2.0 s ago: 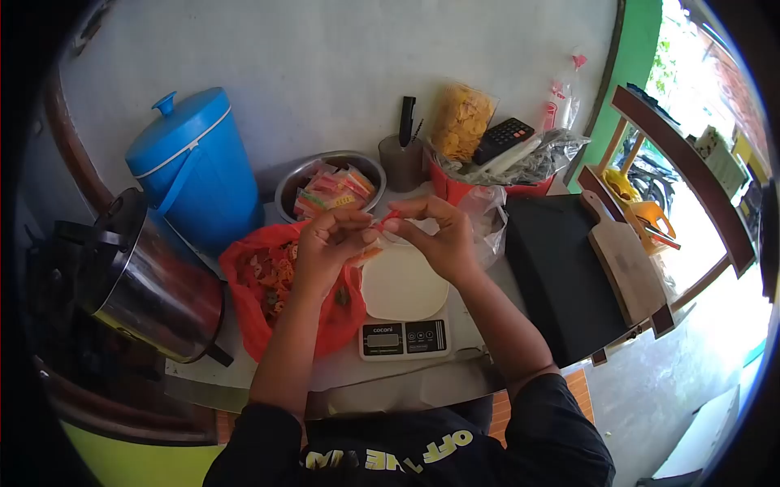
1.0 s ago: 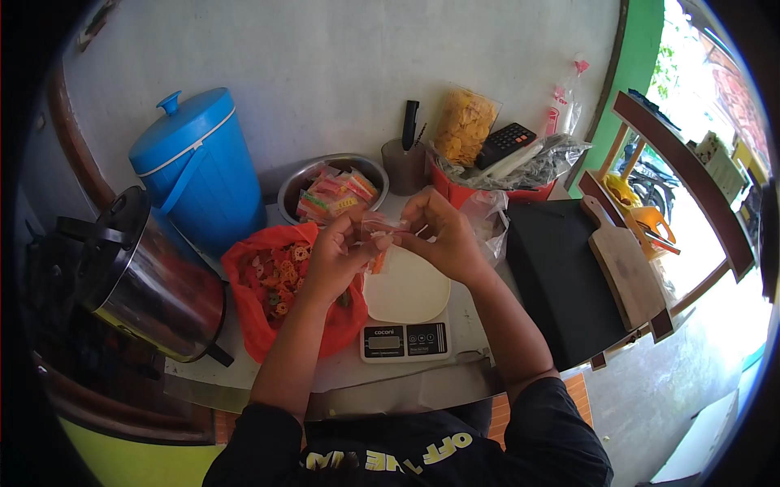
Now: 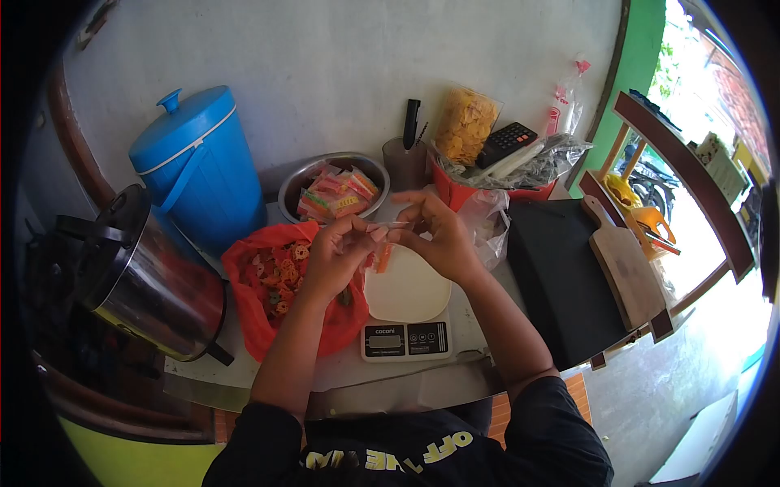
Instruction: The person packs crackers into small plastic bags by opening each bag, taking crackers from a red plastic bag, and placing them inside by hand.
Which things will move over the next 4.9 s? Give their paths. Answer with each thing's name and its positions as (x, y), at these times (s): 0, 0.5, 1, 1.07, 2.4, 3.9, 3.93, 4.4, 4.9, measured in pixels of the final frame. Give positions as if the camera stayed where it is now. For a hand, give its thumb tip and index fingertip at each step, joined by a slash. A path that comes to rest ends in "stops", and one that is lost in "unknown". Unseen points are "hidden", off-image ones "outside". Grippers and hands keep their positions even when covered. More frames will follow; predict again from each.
small clear zip bag: (381, 247) (368, 203) hidden hidden hidden hidden hidden hidden hidden
small clear zip bag: hidden hidden hidden hidden (202, 232) (219, 233) stops
red plastic bag of crackers: (290, 290) (290, 290) (290, 290) (290, 290) (257, 273) (273, 296) stops
left hand: (379, 233)/(378, 233) (317, 206)/(325, 182) (322, 206)/(321, 179) (327, 208)/(326, 181) (195, 219)/(193, 218) (216, 218)/(214, 215) stops
right hand: (392, 235)/(395, 206) (390, 204)/(387, 196) (422, 235)/(420, 215) (421, 229)/(419, 214) (302, 282)/(279, 266) (313, 292)/(296, 286) (311, 298)/(293, 292) (320, 272)/(314, 267) (293, 316)/(292, 306)

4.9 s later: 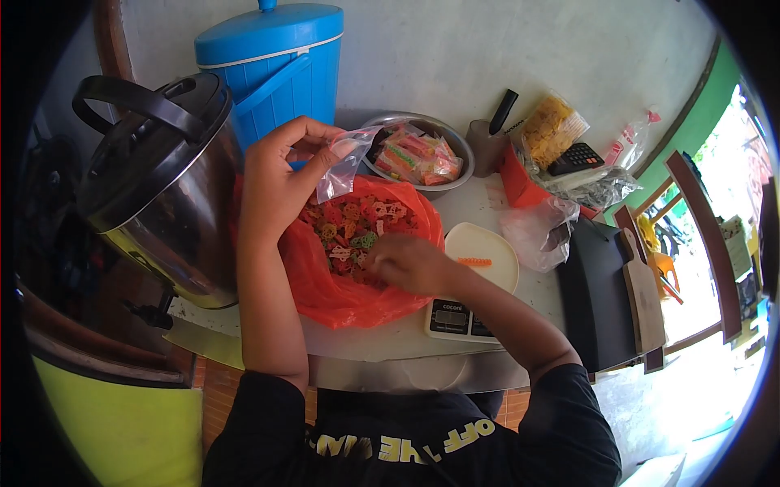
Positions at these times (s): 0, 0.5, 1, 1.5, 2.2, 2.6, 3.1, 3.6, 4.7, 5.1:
red plastic bag of crackers: (356, 251) (349, 217) (362, 252) (361, 254) (362, 253) (378, 232) (363, 257) stops
left hand: (351, 144)/(339, 142) (345, 146)/(332, 142) (345, 147)/(333, 143) (342, 146)/(331, 141) (337, 148)/(326, 144) (338, 148)/(328, 144) (346, 148)/(334, 145) (338, 147)/(329, 143) stops
right hand: (374, 276)/(371, 265) (389, 232)/(371, 204) (355, 316)/(353, 295) (408, 277)/(398, 261) (294, 272)/(322, 277) (376, 205)/(372, 199) (314, 326)/(312, 304) (354, 226)/(367, 218) (328, 332)/(307, 311) (343, 280)/(326, 263)

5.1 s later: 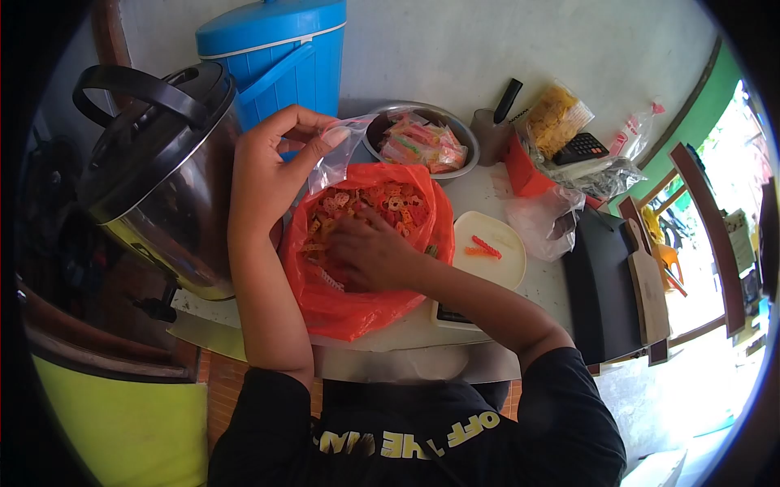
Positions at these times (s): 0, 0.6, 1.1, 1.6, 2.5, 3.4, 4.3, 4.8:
small clear zip bag: (336, 153) (337, 154) (369, 155) (491, 184) (487, 202) (500, 210) (487, 195) (493, 213)
yellow stick cracker: hidden hidden (401, 222) (497, 232) (497, 232) (497, 232) (522, 180) (522, 204)
left hand: (344, 134)/(332, 132) (344, 134)/(332, 131) (371, 137)/(359, 133) (496, 168)/(482, 160) (489, 199)/(479, 183) (503, 195)/(500, 192) (492, 195)/(483, 172) (503, 203)/(495, 193)
right hand: (349, 269)/(332, 252) (317, 255)/(317, 244) (426, 225)/(422, 217) (528, 202)/(529, 201) (523, 229)/(520, 220) (535, 213)/(536, 192) (534, 195)/(533, 181) (534, 206)/(535, 192)

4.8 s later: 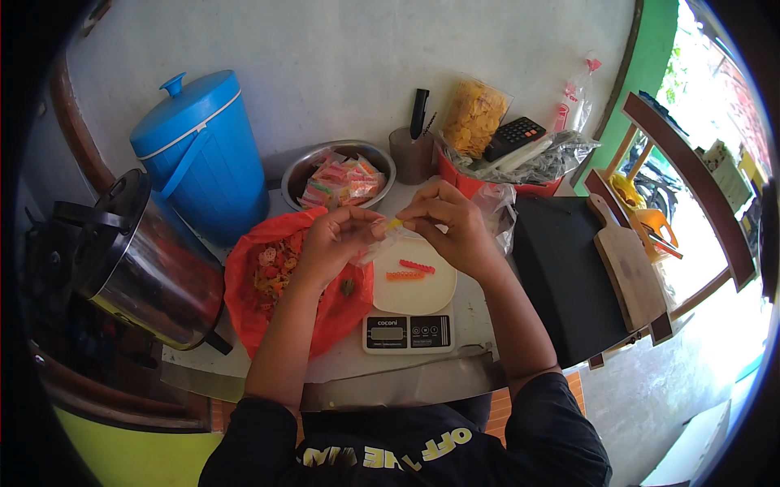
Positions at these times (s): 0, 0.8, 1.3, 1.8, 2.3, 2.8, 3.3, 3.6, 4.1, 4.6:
small clear zip bag: (375, 240) (356, 228) (362, 233) (375, 241) (361, 230) (358, 225) (370, 233) (377, 239) (370, 244) (381, 240)
orange stick cracker: (405, 275) (405, 275) (405, 275) (405, 275) (405, 275) (393, 256) (403, 220) (403, 222) hidden hidden
red stick cracker: (417, 265) (410, 266) (393, 217) (383, 227) hidden hidden hidden hidden hidden hidden
yellow stick cracker: (392, 225) (349, 235) (360, 242) (371, 249) (356, 237) (352, 234) (365, 244) (378, 250) (369, 252) (388, 249)
left hand: (380, 229)/(378, 219) (354, 210)/(350, 204) (367, 223)/(360, 208) (380, 229)/(378, 219) (351, 206)/(356, 199) (348, 208)/(348, 196) (370, 224)/(366, 206) (379, 226)/(380, 215) (370, 217)/(373, 217) (373, 214)/(376, 212)
right hand: (413, 223)/(406, 209) (423, 264)/(420, 255) (419, 219)/(412, 211) (404, 235)/(400, 213) (410, 229)/(406, 205) (412, 268)/(412, 258) (424, 223)/(415, 210) (413, 226)/(416, 206) (395, 249)/(386, 228) (412, 222)/(410, 212)

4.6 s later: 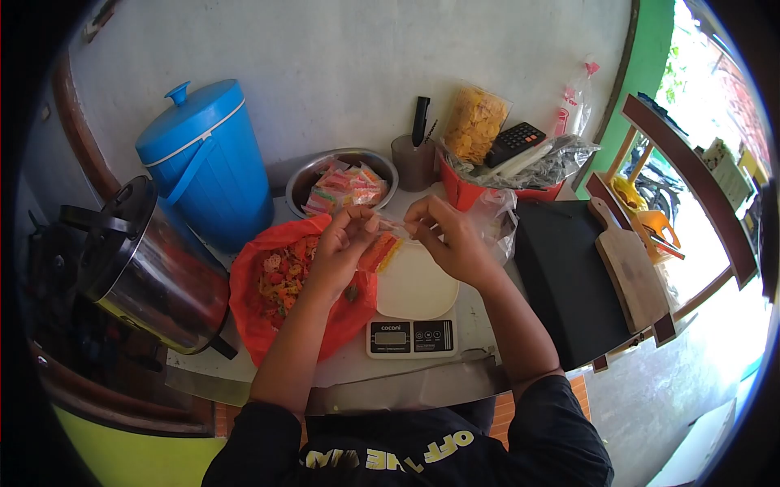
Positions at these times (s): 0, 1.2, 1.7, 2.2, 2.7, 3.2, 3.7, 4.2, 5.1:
small clear zip bag: (384, 246) (389, 249) (393, 251) (393, 262) (407, 227) hidden hidden hidden hidden
yellow stick cracker: (390, 254) (399, 255) (402, 258) (403, 270) (411, 238) hidden hidden hidden hidden
left hand: (376, 221)/(379, 218) (381, 231)/(376, 230) (386, 237)/(377, 239) (390, 241)/(379, 246) (321, 263)/(320, 248) (271, 267)/(266, 253) (288, 289)/(255, 248) (282, 282)/(256, 243) (300, 300)/(270, 243)
right hand: (414, 228)/(411, 218) (402, 235)/(412, 194) (400, 240)/(409, 198) (397, 244)/(405, 204) (412, 214)/(411, 211) (348, 302)/(341, 281) (326, 266)/(306, 260) (304, 240)/(295, 231) (342, 266)/(337, 237)

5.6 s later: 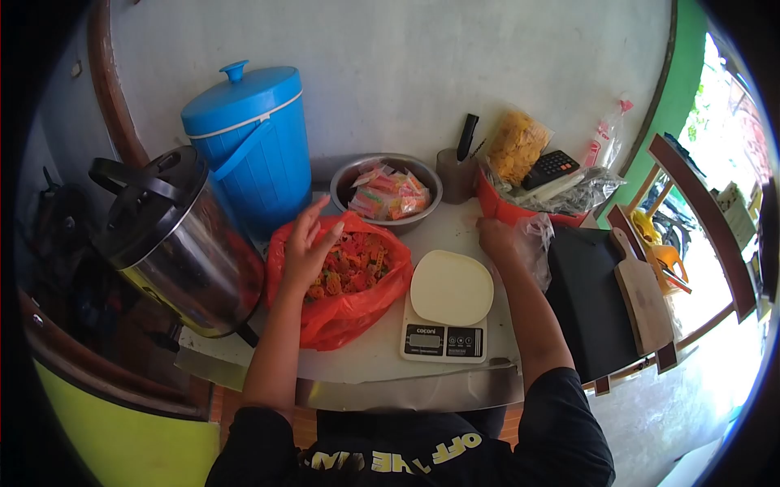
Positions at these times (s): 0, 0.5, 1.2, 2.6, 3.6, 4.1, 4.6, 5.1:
small clear zip bag: hidden (353, 215) (302, 230) (298, 231) (293, 227) (291, 228) (324, 238) (350, 246)
orange lattice cracker: hidden hidden hidden hidden hidden hidden (411, 231) (379, 251)
left hand: (339, 227)/(327, 202) (331, 234)/(330, 220) (303, 229)/(291, 222) (297, 228)/(285, 220) (296, 227)/(283, 221) (292, 227)/(279, 219) (316, 240)/(321, 230) (356, 258)/(353, 248)
right hand: (482, 235)/(481, 225) (373, 228)/(370, 217) (376, 257)/(366, 246) (363, 329)/(370, 309) (349, 255)/(340, 242) (331, 287)/(326, 268) (424, 228)/(424, 208) (399, 250)/(393, 232)

